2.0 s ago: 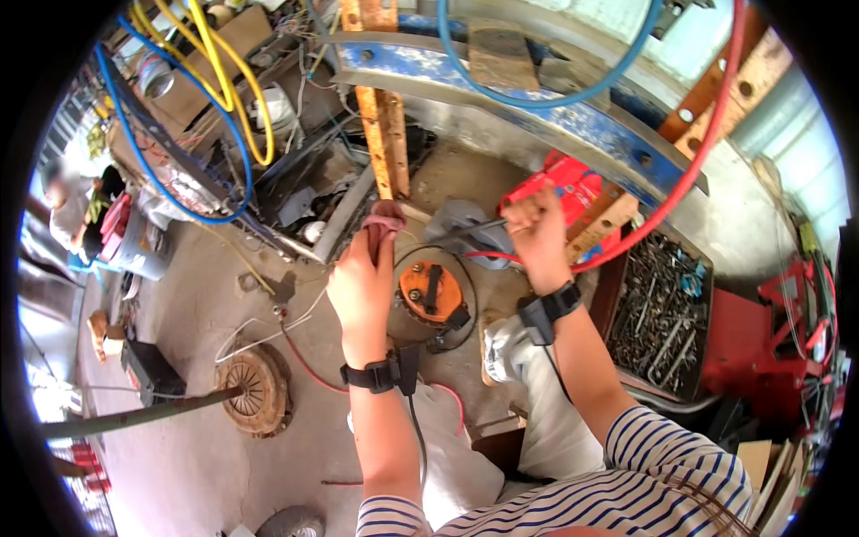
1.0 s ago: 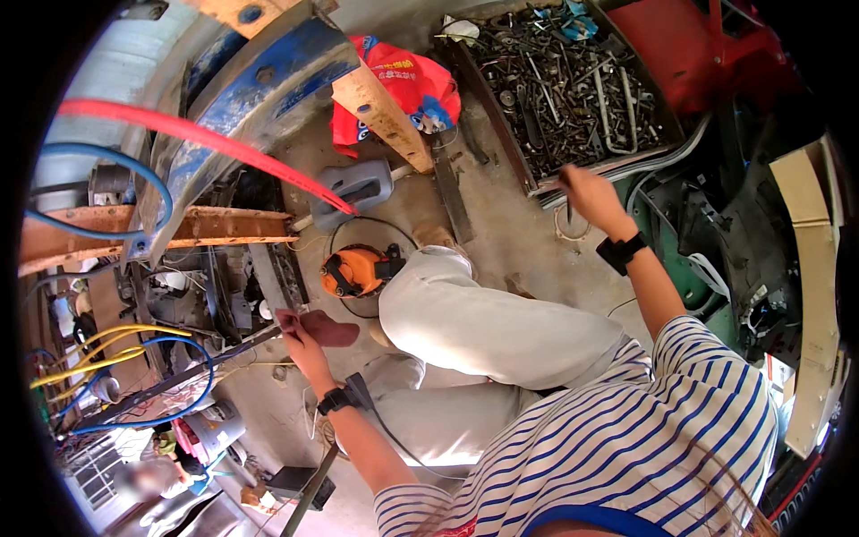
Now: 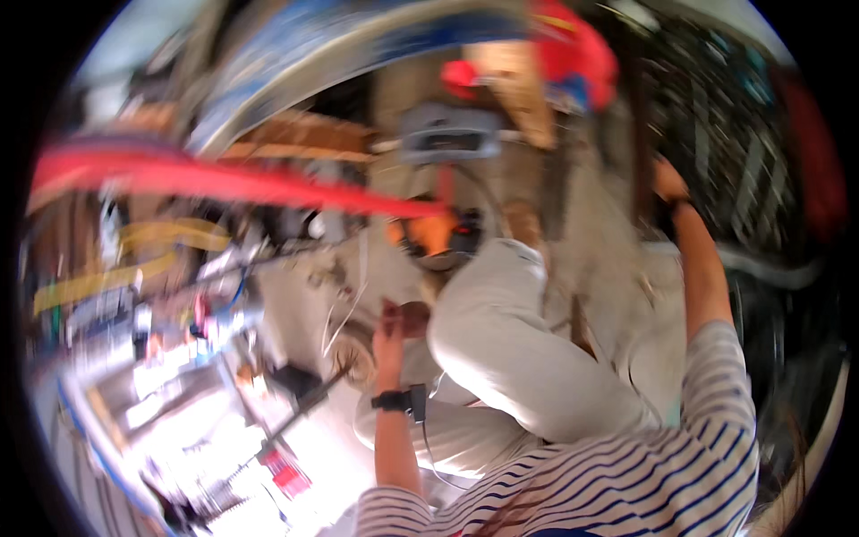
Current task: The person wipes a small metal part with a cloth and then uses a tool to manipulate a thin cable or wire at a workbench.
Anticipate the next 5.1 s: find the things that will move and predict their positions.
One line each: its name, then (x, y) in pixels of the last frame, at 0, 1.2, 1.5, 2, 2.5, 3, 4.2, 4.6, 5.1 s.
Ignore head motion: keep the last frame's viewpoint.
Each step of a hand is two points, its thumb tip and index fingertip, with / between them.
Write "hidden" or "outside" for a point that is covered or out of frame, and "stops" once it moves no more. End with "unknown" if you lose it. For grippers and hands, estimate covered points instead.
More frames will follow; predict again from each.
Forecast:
reddish-pink cloth: (407, 318) (323, 278) (275, 286) (284, 279) (298, 271) (281, 268) (308, 255) (321, 259) (305, 272)
silver metal socket: hidden (300, 289) (273, 253) (276, 239) (283, 262) (287, 245) hidden hidden hidden
left hand: (399, 318)/(392, 311) (279, 285)/(280, 262) (260, 302)/(257, 267) (263, 286)/(264, 255) (278, 266)/(279, 250) (278, 267)/(276, 255) (314, 264)/(310, 257) (325, 268)/(314, 262) (299, 270)/(293, 257)
right hand: (646, 173)/(639, 159) (310, 303)/(295, 266) (275, 245)/(275, 243) (280, 239)/(281, 235) (289, 270)/(287, 259) (299, 251)/(278, 241) (304, 220)/(320, 218) (317, 232)/(332, 250) (293, 248)/(297, 238)

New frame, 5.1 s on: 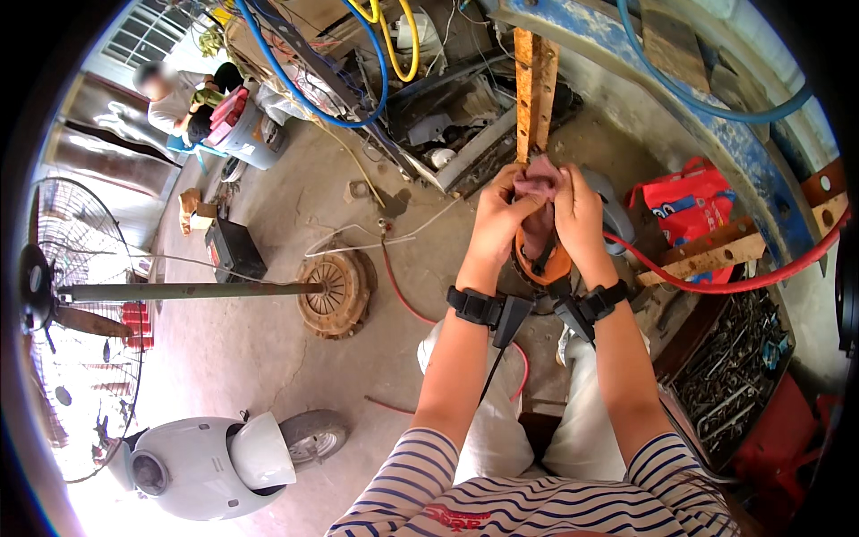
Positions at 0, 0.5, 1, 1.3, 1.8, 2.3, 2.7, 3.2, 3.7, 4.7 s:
reddish-pink cloth: (538, 199) (518, 187) (532, 192) (543, 199) (536, 194) (526, 204) (554, 210) (557, 223) (475, 241) (455, 269)
silver metal socket: hidden (582, 168) (584, 178) (585, 177) (559, 174) (548, 180) (615, 194) (683, 408) hidden hidden
left hand: (540, 192)/(539, 177) (519, 171)/(523, 164) (533, 176)/(534, 168) (546, 190)/(546, 185) (537, 173)/(540, 168) (526, 173)/(526, 165) (548, 164)/(549, 157) (557, 180)/(555, 167) (472, 200)/(464, 190) (449, 231)/(441, 223)
right hand: (559, 174)/(552, 169) (576, 161)/(577, 153) (566, 164)/(565, 173) (569, 161)/(571, 168) (563, 168)/(564, 167) (545, 184)/(547, 180) (635, 184)/(625, 182) (677, 405)/(682, 403) (677, 380)/(683, 375) (665, 372)/(670, 365)

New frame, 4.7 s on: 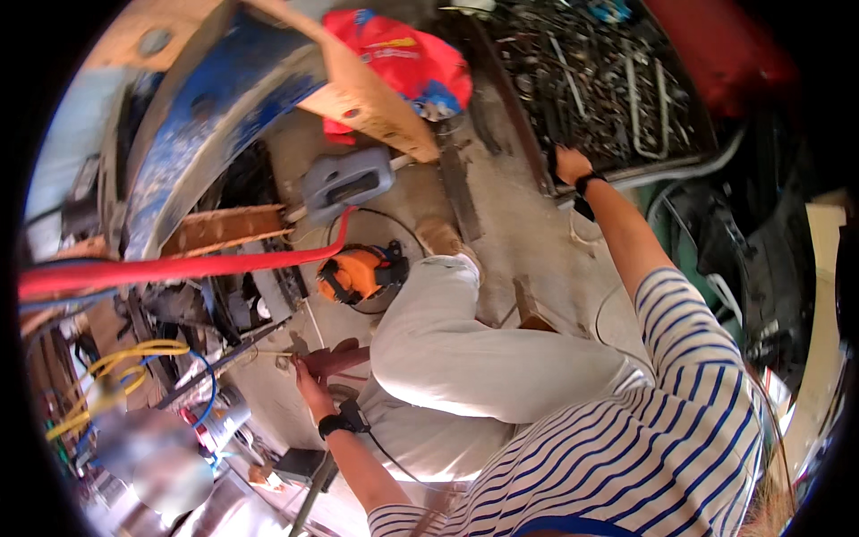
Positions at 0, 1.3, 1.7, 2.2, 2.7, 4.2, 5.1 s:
reddish-pink cloth: (333, 360) (294, 298) (279, 318) (255, 342) (253, 336) (293, 311) (332, 326)
thin metal bit: hidden (494, 221) (235, 348) (267, 324) (271, 331) (390, 223) hidden
left hand: (297, 360)/(296, 353) (278, 304)/(277, 293) (235, 334)/(242, 302) (246, 342)/(247, 330) (246, 338)/(239, 331) (257, 305)/(257, 289) (296, 317)/(294, 311)
right hand: (561, 163)/(559, 150) (502, 217)/(495, 212) (237, 344)/(235, 338) (265, 335)/(258, 325) (269, 339)/(260, 326) (389, 244)/(389, 224) (578, 168)/(585, 146)

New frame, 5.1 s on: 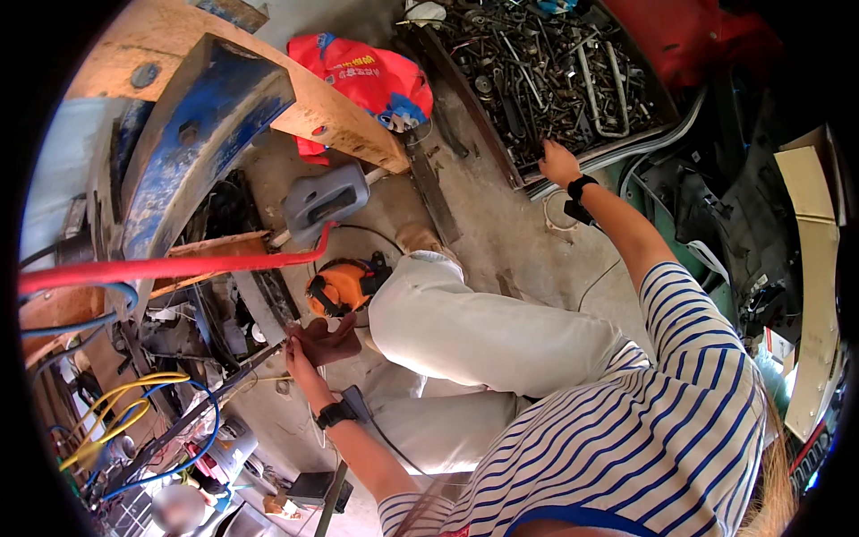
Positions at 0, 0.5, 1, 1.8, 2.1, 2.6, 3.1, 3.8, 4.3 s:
reddish-pink cloth: (326, 342) (335, 362) (337, 360) (324, 348) (302, 346) (315, 305) (295, 293) (309, 301) (319, 304)
small dark metal part: hidden hidden hidden (589, 144) (611, 233) (630, 257) (628, 277) hidden hidden
left hand: (290, 337)/(288, 333) (304, 357)/(308, 352) (308, 356)/(311, 351) (290, 353)/(290, 345) (272, 376)/(273, 352) (271, 335)/(279, 310) (261, 326)/(267, 295) (261, 333)/(261, 309) (264, 341)/(271, 315)
right hand: (541, 156)/(545, 134) (561, 154)/(557, 138) (564, 154)/(559, 145) (586, 147)/(586, 143) (611, 238)/(606, 234) (628, 262)/(623, 261) (630, 281)/(623, 279) (581, 142)/(587, 141) (581, 137)/(597, 135)

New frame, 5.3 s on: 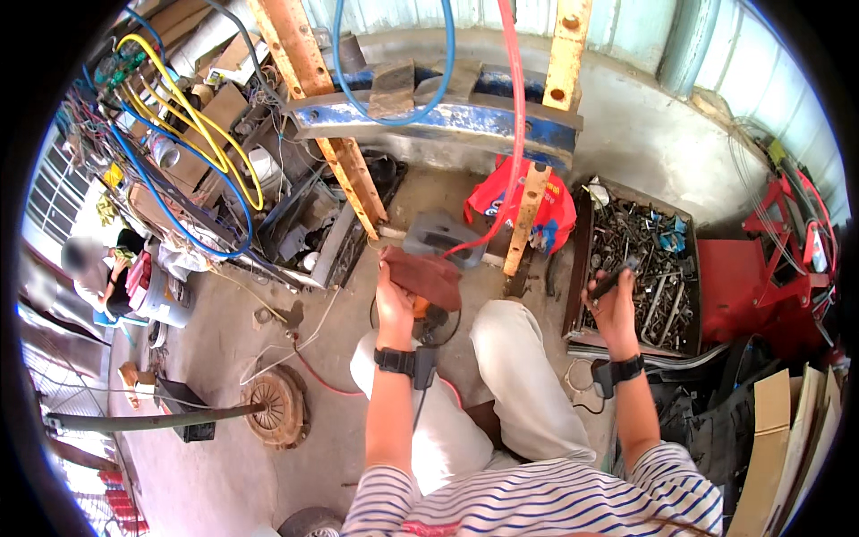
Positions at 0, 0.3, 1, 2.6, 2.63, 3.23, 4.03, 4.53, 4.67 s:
reddish-pink cloth: (424, 275) (404, 277) (425, 259) (419, 253) (414, 254) (421, 258) (432, 245) (439, 248) (442, 249)
black-handled metal tool: (611, 279) (578, 240) (575, 152) (512, 142) (508, 140) (518, 136) (493, 131) (495, 139) (492, 139)
left hand: (380, 262)/(398, 253) (371, 260)/(390, 249) (394, 244)/(412, 236) (385, 239)/(405, 231) (386, 240)/(404, 231) (396, 245)/(403, 234) (404, 236)/(420, 226) (411, 237)/(427, 227) (413, 235)/(429, 225)
right hand: (626, 270)/(615, 269) (580, 258)/(577, 240) (574, 163)/(576, 157) (534, 152)/(518, 138) (533, 152)/(520, 139) (532, 144)/(516, 136) (519, 142)/(501, 130) (517, 143)/(511, 139) (515, 138)/(514, 138)

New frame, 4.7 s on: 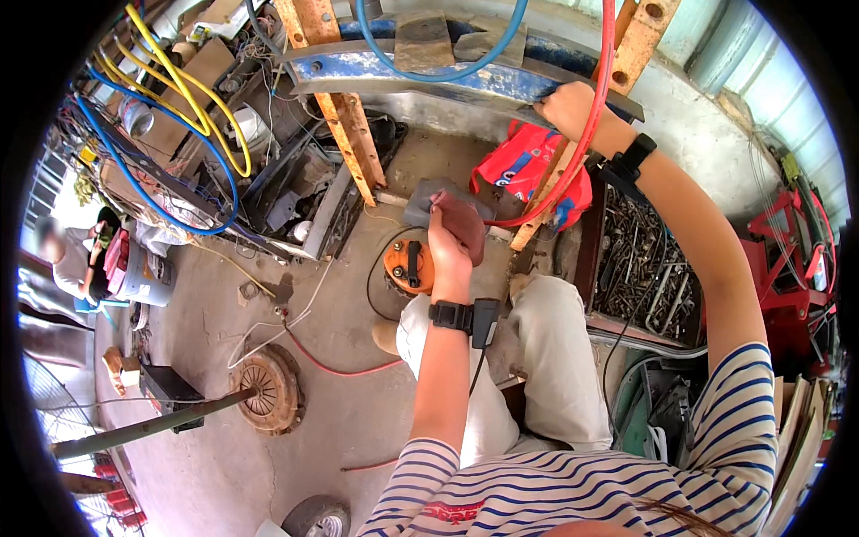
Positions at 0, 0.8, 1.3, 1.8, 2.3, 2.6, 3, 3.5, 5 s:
reddish-pink cloth: (462, 224) (448, 238) (396, 259) (391, 256) (418, 248) (344, 302) (370, 269) (410, 262) (410, 262)
black-handled metal tool: (533, 109) (545, 106) (549, 117) (541, 109) (508, 99) (542, 110) (539, 110) (544, 115) (527, 111)
left hand: (431, 208)/(448, 197) (424, 214)/(437, 203) (371, 240)/(380, 229) (360, 241)/(375, 223) (381, 226)/(396, 212) (319, 285)/(322, 278) (371, 256)/(362, 245) (386, 198)/(371, 158) outside
right hand: (559, 112)/(557, 111) (562, 118)/(558, 104) (576, 122)/(556, 110) (565, 113)/(548, 108) (529, 104)/(513, 100) (570, 127)/(549, 109) (572, 127)/(544, 108) (569, 131)/(546, 114) (550, 121)/(537, 114)

